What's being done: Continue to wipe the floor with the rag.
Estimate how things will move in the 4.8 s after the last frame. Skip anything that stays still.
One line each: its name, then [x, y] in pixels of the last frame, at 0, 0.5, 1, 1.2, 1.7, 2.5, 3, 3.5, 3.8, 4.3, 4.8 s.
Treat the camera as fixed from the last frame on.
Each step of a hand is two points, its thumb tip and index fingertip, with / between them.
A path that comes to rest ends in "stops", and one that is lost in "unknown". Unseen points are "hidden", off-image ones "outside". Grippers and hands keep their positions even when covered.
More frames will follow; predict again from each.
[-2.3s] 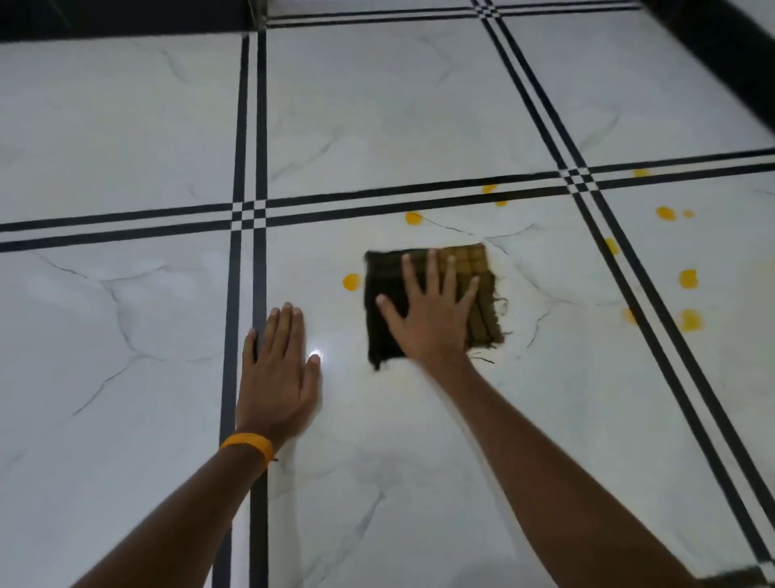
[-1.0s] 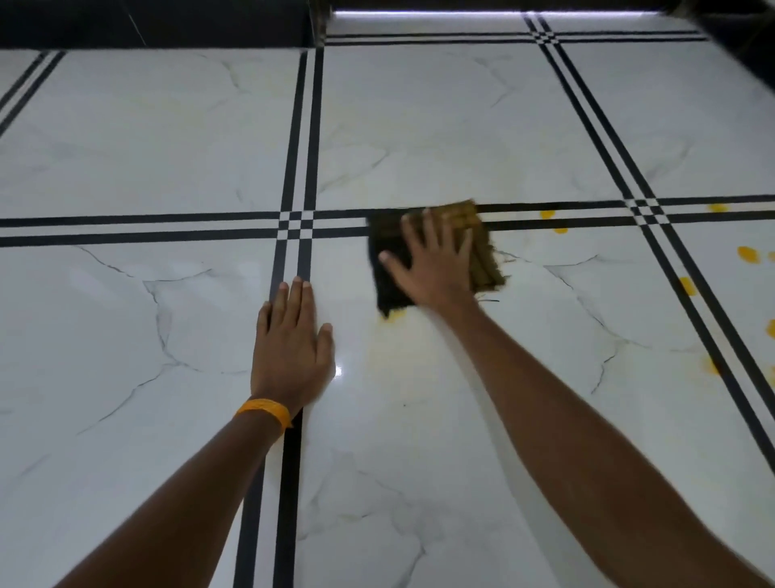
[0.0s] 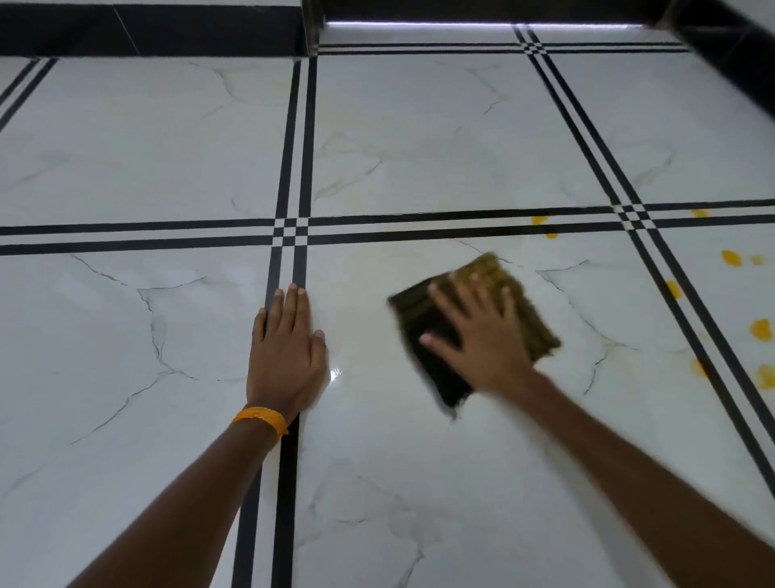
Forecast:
yellow and black plaid rag: [471, 327] [583, 364] [672, 372] [616, 326] [635, 385] [609, 278] [593, 255] [592, 222] [589, 235] [737, 292] outside
left hand: [317, 331]/[299, 291] [321, 332]/[301, 295] [445, 311]/[419, 278] [456, 314]/[426, 278] [461, 319]/[436, 279] [498, 262]/[469, 229] [500, 257]/[475, 223] [496, 256]/[472, 221] [496, 256]/[472, 222] [513, 267]/[496, 235] [628, 269]/[606, 235]
right hand: [429, 330]/[440, 283] [533, 356]/[551, 309] [622, 351]/[644, 312] [565, 311]/[594, 279] [583, 372]/[600, 329] [567, 260]/[591, 235] [550, 246]/[567, 214] [553, 207]/[575, 185] [542, 228]/[560, 199] [693, 265]/[721, 252] outside

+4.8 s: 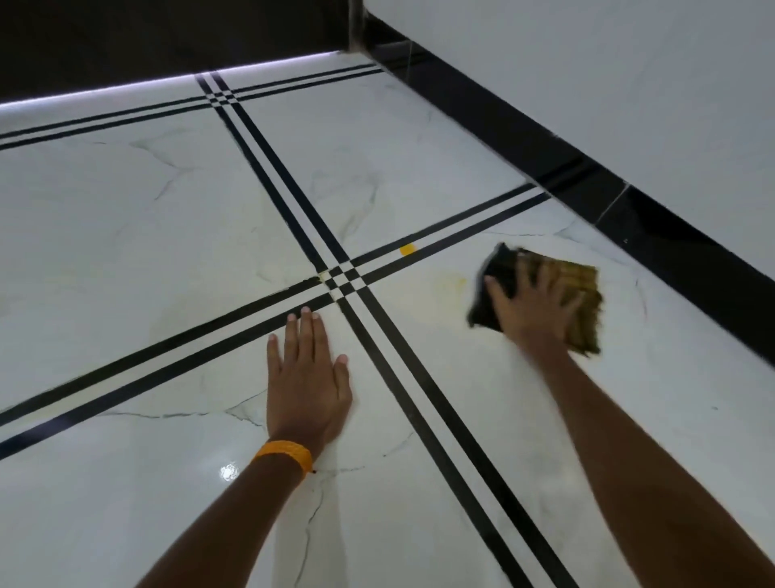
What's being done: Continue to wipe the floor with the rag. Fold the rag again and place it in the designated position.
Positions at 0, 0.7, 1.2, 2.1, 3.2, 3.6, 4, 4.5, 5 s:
yellow and black plaid rag: [536, 298] [485, 275] [441, 252] [409, 310] [448, 533] [267, 560] outside outside outside
left hand: [340, 356]/[314, 318] [342, 353]/[316, 315] [341, 353]/[316, 315] [335, 353]/[310, 316] [287, 562]/[291, 514] outside/[247, 579] outside unknown
right hand: [489, 277]/[525, 258] [443, 261]/[473, 236] [391, 241]/[421, 216] [376, 311]/[387, 276] [423, 491]/[410, 496] [296, 498]/[240, 533] outside unknown

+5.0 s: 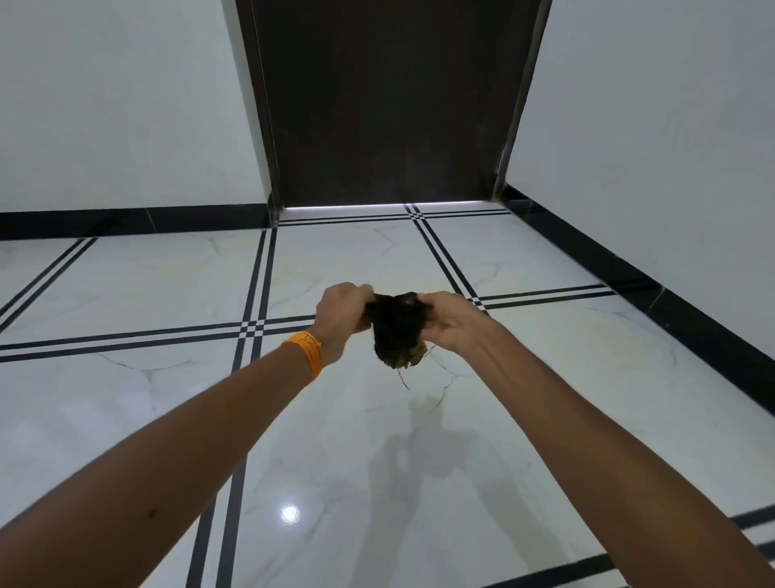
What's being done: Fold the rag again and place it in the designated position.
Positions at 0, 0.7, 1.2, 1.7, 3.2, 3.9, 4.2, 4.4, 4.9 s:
yellow and black plaid rag: [398, 327] [363, 336] [404, 301] [415, 275] [386, 229] hidden hidden hidden hidden
left hand: [368, 298]/[372, 305] [395, 264]/[393, 261] [361, 290]/[391, 325] [342, 262]/[381, 318] [334, 187]/[333, 180] unknown
right hand: [413, 305]/[402, 304] [379, 343]/[367, 323] [410, 247]/[384, 266] [424, 227]/[406, 233] [436, 190]/[449, 180] unknown

